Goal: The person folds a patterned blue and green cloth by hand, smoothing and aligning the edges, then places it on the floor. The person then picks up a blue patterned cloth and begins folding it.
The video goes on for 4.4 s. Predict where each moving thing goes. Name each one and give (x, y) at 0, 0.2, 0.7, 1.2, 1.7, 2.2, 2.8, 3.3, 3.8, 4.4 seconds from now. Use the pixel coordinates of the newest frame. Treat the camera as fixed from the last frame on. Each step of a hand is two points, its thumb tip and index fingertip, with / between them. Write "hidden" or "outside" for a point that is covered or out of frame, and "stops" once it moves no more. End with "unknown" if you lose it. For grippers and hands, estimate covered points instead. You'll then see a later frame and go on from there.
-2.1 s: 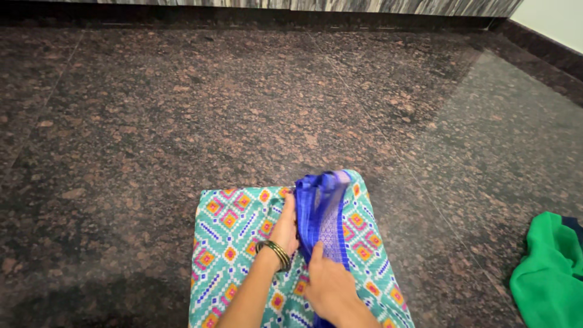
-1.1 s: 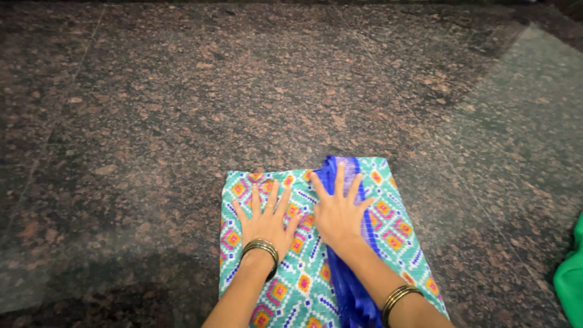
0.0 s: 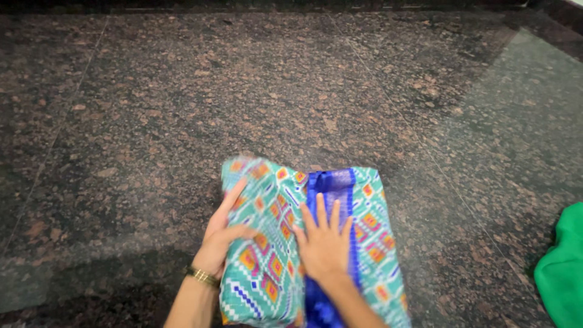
teal patterned cloth with blue border: (305, 248) (299, 251) (305, 257) (310, 220) (321, 219) (318, 241) (317, 242) (310, 233) (310, 236) (317, 237)
left hand: (256, 238)/(251, 186) (320, 240)/(323, 190) (338, 261)/(340, 212) (326, 259)/(360, 228) (298, 280)/(297, 258) (301, 308)/(297, 289) (323, 310)/(300, 239) (353, 293)/(343, 234) (318, 223)/(326, 221) (381, 298)/(384, 258)
right hand: (293, 228)/(301, 201) (290, 237)/(298, 213) (320, 252)/(323, 232) (327, 282)/(325, 265) (379, 199)/(395, 185) (385, 232)/(404, 211) (339, 213)/(354, 187) (380, 243)/(387, 249) (343, 239)/(354, 214) (378, 230)/(373, 206)

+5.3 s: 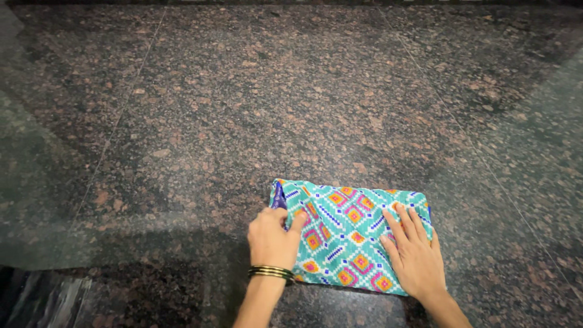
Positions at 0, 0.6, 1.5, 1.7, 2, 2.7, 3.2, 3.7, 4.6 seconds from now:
teal patterned cloth with blue border: (351, 237) (351, 234) (354, 237) (351, 237) (350, 241) (405, 209) (405, 209) (405, 209) hidden
left hand: (301, 218)/(288, 222) (293, 208)/(280, 196) (285, 224)/(273, 227) (283, 226)/(278, 211) (355, 240)/(331, 203) (333, 247)/(315, 204) (398, 228)/(400, 187) outside outside
right hand: (384, 241)/(389, 213) (383, 240)/(389, 213) (382, 240)/(387, 212) (381, 239)/(387, 212) (382, 241)/(386, 214) (395, 237)/(424, 213) (466, 244)/(466, 222) unknown

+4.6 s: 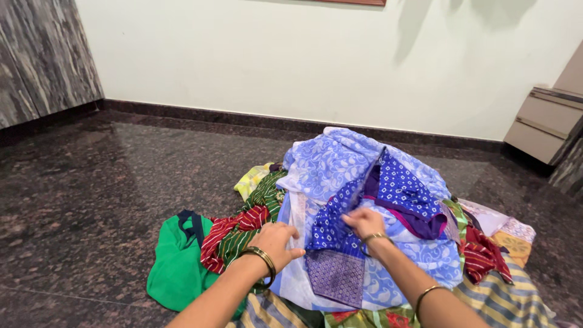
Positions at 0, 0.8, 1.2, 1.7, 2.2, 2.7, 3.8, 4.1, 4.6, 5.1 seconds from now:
dark blue diamond-patterned blouse: (364, 217) (339, 192) (331, 228) (375, 188) (338, 231) (346, 244) (345, 240) (316, 227) (318, 192) (319, 211)
left hand: (303, 256)/(294, 240) (300, 127)/(289, 126) (312, 103)/(310, 101) (346, 166)/(323, 132) (353, 158)/(360, 145) (343, 141)/(350, 139) (330, 190)/(339, 188) (299, 178)/(306, 178) (296, 136)/(288, 139) (285, 153)/(261, 129)
right hand: (344, 216)/(350, 216) (396, 84)/(404, 95) (327, 138)/(320, 139) (410, 50)/(380, 67) (405, 108)/(394, 94) (353, 138)/(342, 130) (374, 107)/(366, 105) (404, 120)/(396, 117) (394, 89)/(391, 95) (356, 115)/(359, 115)

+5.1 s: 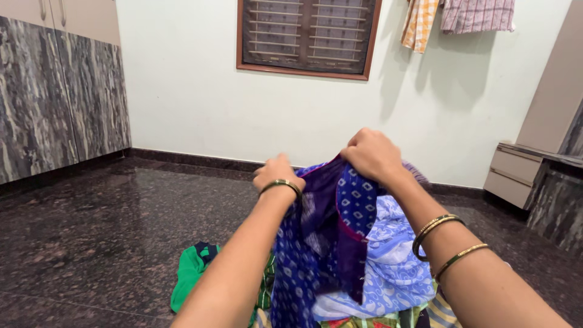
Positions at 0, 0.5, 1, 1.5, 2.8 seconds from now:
dark blue diamond-patterned blouse: (323, 223) (328, 205) (313, 234) (313, 230) (338, 240)
left hand: (299, 183)/(282, 167) (277, 195)/(265, 184) (290, 155)/(291, 169) (281, 150)/(276, 163) (329, 189)/(326, 185)
right hand: (347, 156)/(350, 156) (381, 162)/(389, 162) (321, 185)/(331, 196) (312, 200)/(324, 195) (340, 172)/(344, 182)

